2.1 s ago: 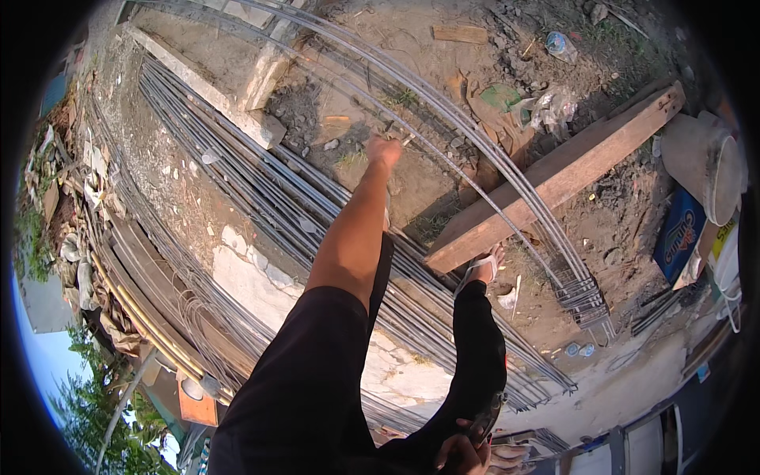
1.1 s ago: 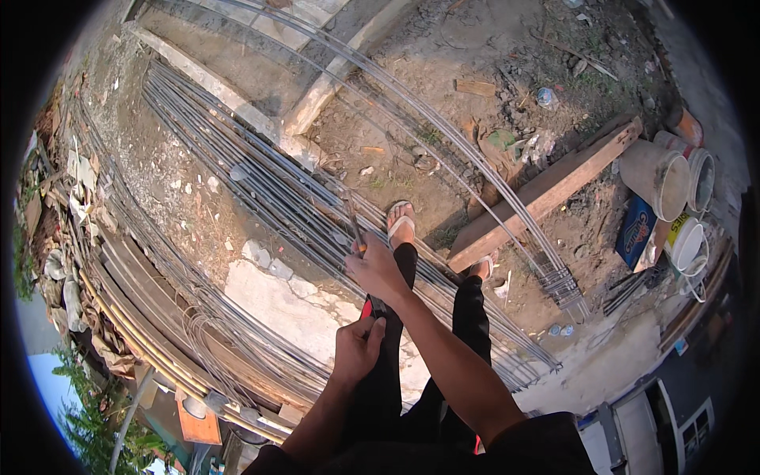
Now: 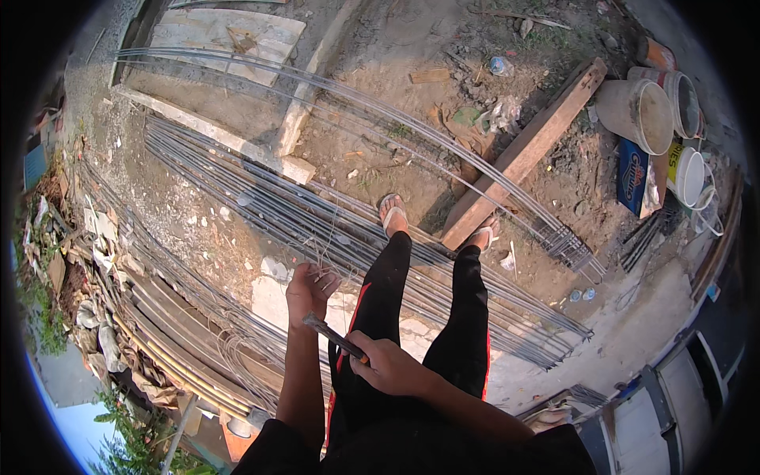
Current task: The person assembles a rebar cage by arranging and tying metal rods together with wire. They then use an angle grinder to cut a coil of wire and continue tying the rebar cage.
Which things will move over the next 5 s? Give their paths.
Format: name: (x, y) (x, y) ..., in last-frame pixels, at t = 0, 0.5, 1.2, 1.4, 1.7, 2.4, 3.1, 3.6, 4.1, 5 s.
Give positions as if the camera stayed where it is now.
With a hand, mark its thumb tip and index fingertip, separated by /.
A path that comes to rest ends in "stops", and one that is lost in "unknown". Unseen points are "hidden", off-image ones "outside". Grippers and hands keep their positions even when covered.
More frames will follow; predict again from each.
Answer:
black and orange tie-wire pincers: (335, 338) (666, 138) (498, 256) (491, 260) (493, 259) (495, 251) (500, 228) (563, 170) (556, 218) (573, 313)
length of thin tie wire: hidden hidden hidden hidden hidden hidden hidden (489, 214) (492, 275) (543, 358)
left hand: (306, 261)/(316, 264) outside (384, 180)/(376, 185) (404, 159)/(392, 154) (382, 180)/(377, 184) (501, 27)/(480, 3) (433, 80)/(427, 81) (480, 214)/(475, 216) (487, 278)/(480, 281) (531, 371)/(523, 372)
right hand: (358, 355)/(355, 342) (655, 127)/(654, 119) (487, 262)/(486, 265) (483, 265)/(482, 266) (482, 264)/(482, 265) (484, 248)/(482, 250) (491, 225)/(485, 230) (553, 168)/(543, 175) (532, 226)/(531, 228) (561, 313)/(557, 314)

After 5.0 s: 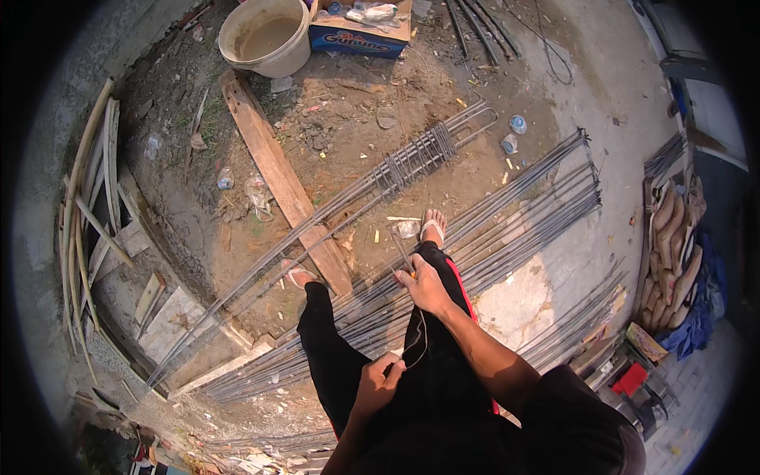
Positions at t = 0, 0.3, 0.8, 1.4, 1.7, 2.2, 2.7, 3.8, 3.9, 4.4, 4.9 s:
black and orange tie-wire pincers: (404, 255) (514, 241) (538, 265) (602, 217) (623, 208) (587, 180) (533, 172) stops
rebar cage of long hooked rods and stirrups: (350, 199) (350, 199) (350, 199) (350, 199) (350, 199) (350, 199) (350, 199) (351, 176) stops
length of thin tie wire: (424, 327) (499, 309) (509, 352) (557, 258) (531, 216) (535, 186) (486, 166) hidden hidden hidden hidden
left hand: (403, 360)/(401, 364) (479, 341)/(477, 350) (469, 230)/(468, 244) (397, 238)/(413, 236) (392, 213)/(402, 212) (498, 171)/(502, 174) (482, 168)/(479, 169) (440, 130)/(429, 120) stops
right hand: (396, 271)/(405, 267) (494, 244)/(494, 246) (527, 264)/(528, 267) (593, 215)/(594, 215) (615, 204)/(616, 205) (581, 184)/(586, 187) (486, 155)/(484, 154) (486, 114)/(486, 116) (484, 114)/(483, 115) (488, 113)/(483, 110) (491, 114)/(486, 111)

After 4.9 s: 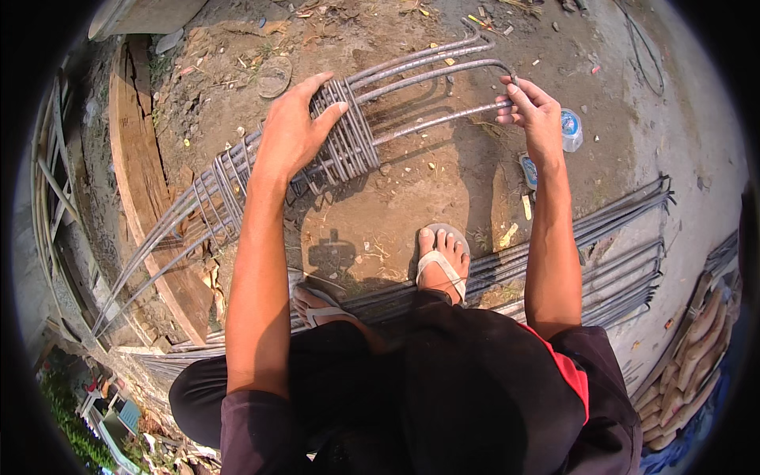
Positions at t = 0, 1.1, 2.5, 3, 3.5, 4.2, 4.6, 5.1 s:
rebar cage of long hooked rods and stirrups: (243, 172) (277, 168) (280, 192) (289, 182) (301, 167) (311, 151) (314, 154) (313, 168)
left hand: (343, 104)/(328, 74) (177, 249)/(176, 255) (183, 222)/(194, 224) (206, 236)/(212, 249) (192, 262)/(205, 262) (188, 245)/(201, 235) (154, 230)/(155, 225) (173, 214)/(175, 210)
right hand: (511, 87)/(503, 81) (514, 80)/(509, 71) (520, 82)/(519, 71) (459, 105)/(456, 85) (432, 88)/(425, 72) (430, 77)/(421, 67) (413, 53)/(416, 48) (423, 58)/(432, 62)

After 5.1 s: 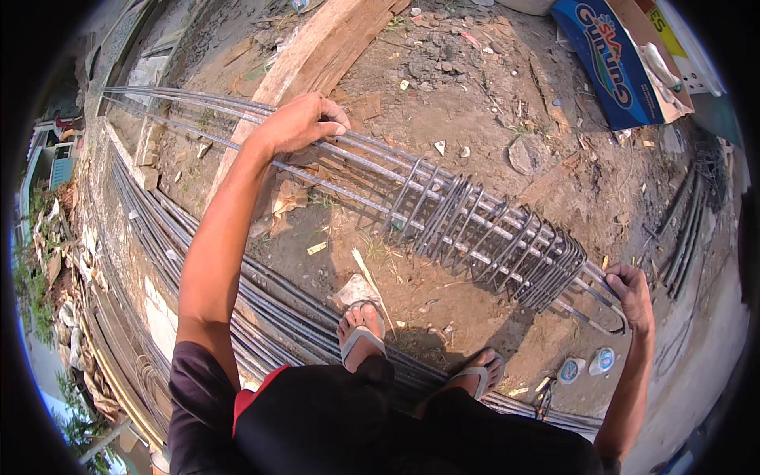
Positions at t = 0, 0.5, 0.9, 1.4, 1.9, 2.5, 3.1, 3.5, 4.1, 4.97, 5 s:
rebar cage of long hooked rods and stirrups: (427, 202) (434, 201) (431, 197) (431, 193) (435, 195) (430, 191) (441, 189) (443, 192) (442, 200) stops
left hand: (343, 130)/(344, 126) (347, 127)/(351, 120) (354, 129)/(356, 120) (374, 130)/(372, 126) (375, 122)/(375, 113) (308, 159)/(319, 157) (319, 150)/(327, 158) (317, 151)/(324, 156) (309, 159)/(316, 166) stops
right hand: (608, 276)/(607, 280) (619, 273)/(618, 274) (615, 270)/(616, 273) (613, 263)/(613, 270) (606, 255)/(605, 267) (606, 252)/(605, 262) (607, 249)/(606, 259) (606, 252)/(606, 261) (647, 284)/(648, 281) (596, 311)/(588, 311) (596, 312)/(589, 312)

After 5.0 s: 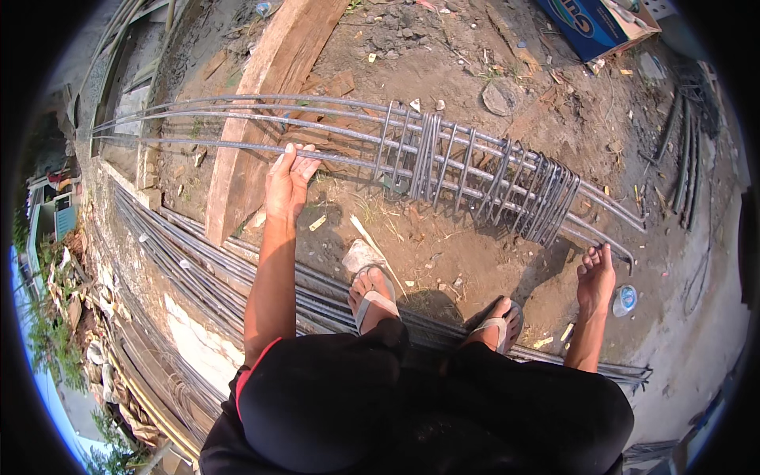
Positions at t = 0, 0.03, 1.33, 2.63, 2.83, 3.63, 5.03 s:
rebar cage of long hooked rods and stirrups: (418, 152) (419, 152) (424, 152) (429, 155) (414, 155) (410, 161) (434, 156)
left hand: (288, 146)/(298, 145) (289, 144)/(299, 144) (321, 150)/(326, 163) (321, 162)/(334, 158) (335, 162)/(347, 158) (330, 157)/(339, 159) (293, 144)/(303, 140)
right hand: (607, 244)/(598, 246) (607, 245)/(599, 246) (591, 236)/(578, 234) (593, 257)/(590, 245) (595, 258)/(593, 245) (594, 251)/(591, 239) (585, 240)/(577, 239)

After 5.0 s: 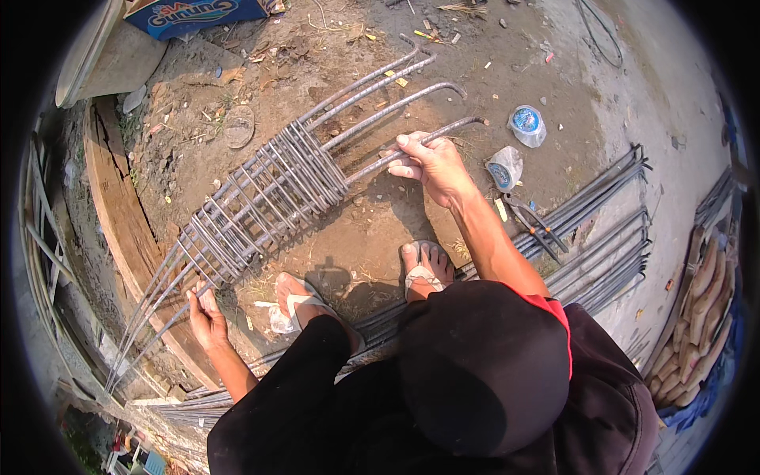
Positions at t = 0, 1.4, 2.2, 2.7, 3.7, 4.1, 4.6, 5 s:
rebar cage of long hooked rods and stirrups: (237, 226) (224, 230) (237, 213) (240, 214) (264, 196) (248, 209) stops
length of thin tie wire: hidden hidden hidden hidden (432, 285) (432, 285) (467, 270) hidden
rectangular steel stirrup: (325, 157) (329, 154) (378, 118) (380, 129) (372, 125) (371, 125) (369, 121) (359, 121)
left hand: (189, 295)/(193, 285) (335, 262)/(333, 262) (386, 192)/(379, 189) (374, 186)/(367, 179) (383, 171)/(369, 151) (377, 168)/(368, 157) (388, 145)/(365, 143) (369, 142)/(353, 149)
right hand: (401, 139)/(397, 145) (355, 192)/(357, 191) (387, 170)/(388, 166) (394, 180)/(394, 176) (480, 224)/(482, 216) (456, 290)/(456, 269) (471, 262)/(470, 257) (469, 239)/(476, 219)

